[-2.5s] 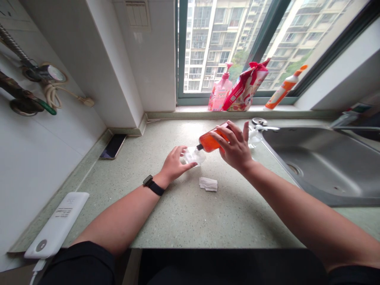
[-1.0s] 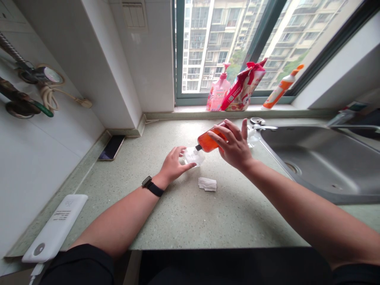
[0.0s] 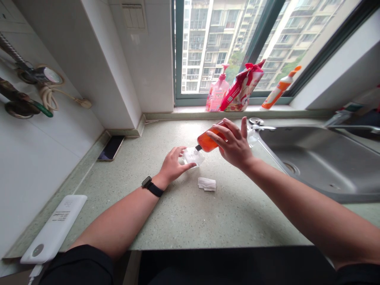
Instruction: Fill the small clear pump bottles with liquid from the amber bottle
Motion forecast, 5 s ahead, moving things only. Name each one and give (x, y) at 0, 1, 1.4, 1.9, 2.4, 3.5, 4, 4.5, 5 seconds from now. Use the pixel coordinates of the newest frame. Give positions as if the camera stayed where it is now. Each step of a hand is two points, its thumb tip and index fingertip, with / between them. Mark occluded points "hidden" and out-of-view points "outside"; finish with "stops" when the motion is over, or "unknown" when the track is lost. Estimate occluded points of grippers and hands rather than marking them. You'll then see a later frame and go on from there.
amber bottle: (210, 139) (209, 138) (208, 138) (206, 138) (202, 138) (199, 138) stops
left hand: (196, 165)/(188, 150) (196, 165)/(188, 150) (196, 165)/(188, 150) (194, 164)/(187, 151) (193, 164)/(185, 153) stops
right hand: (220, 141)/(205, 133) (220, 140)/(202, 135) (219, 139)/(201, 135) (217, 138)/(198, 136) (211, 137)/(195, 140) (202, 135)/(192, 139) (203, 135)/(194, 139) (202, 136)/(190, 140) (201, 136)/(190, 140)

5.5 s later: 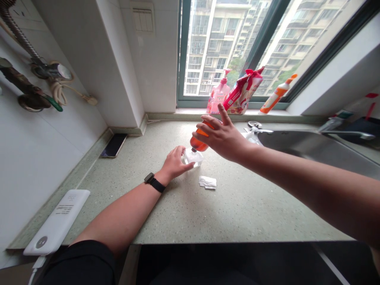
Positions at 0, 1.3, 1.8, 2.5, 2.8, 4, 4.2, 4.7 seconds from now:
amber bottle: (202, 136) (211, 144) (210, 147) (193, 155) (192, 159) (160, 137) (162, 142) (168, 142)
small clear square bottle: (192, 158) (191, 154) (187, 149) stops
left hand: (195, 163)/(186, 154) (190, 160)/(184, 147) (186, 153)/(179, 140) (200, 167)/(191, 150) (198, 165)/(191, 150) (168, 142)/(155, 133) (168, 144)/(158, 138) (175, 147)/(162, 129)
right hand: (207, 137)/(190, 140) (212, 150)/(215, 134) (206, 154)/(210, 140) (197, 170)/(198, 151) (219, 145)/(217, 145) (224, 148)/(222, 148) (214, 159)/(212, 159) (210, 175)/(207, 174)

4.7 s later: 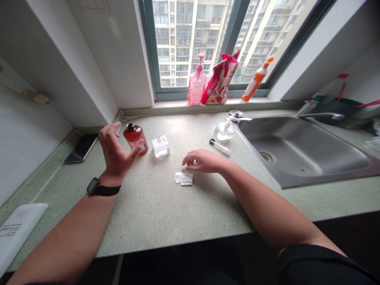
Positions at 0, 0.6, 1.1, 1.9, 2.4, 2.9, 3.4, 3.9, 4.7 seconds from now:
small clear square bottle: (160, 146) (161, 146) (167, 152) (176, 159) (177, 161) (177, 161) (176, 160) (171, 158) (169, 156)
folded white tissue: (184, 179) (184, 179) (184, 160) (177, 145) (178, 150) (176, 151) (175, 151) (177, 149) (175, 155)
left hand: (144, 144)/(125, 126) (164, 152)/(156, 135) (167, 158)/(162, 141) (176, 168)/(171, 146) (176, 169)/(170, 143) (177, 170)/(168, 142) (178, 170)/(168, 142) (176, 167)/(164, 141) (175, 165)/(162, 140)
right hand: (185, 170)/(183, 170) (183, 175)/(176, 175) (183, 157)/(185, 157) (183, 146)/(178, 145) (178, 153)/(172, 152) (176, 149)/(170, 154) (178, 151)/(171, 154) (178, 155)/(170, 150) (177, 160)/(169, 156)

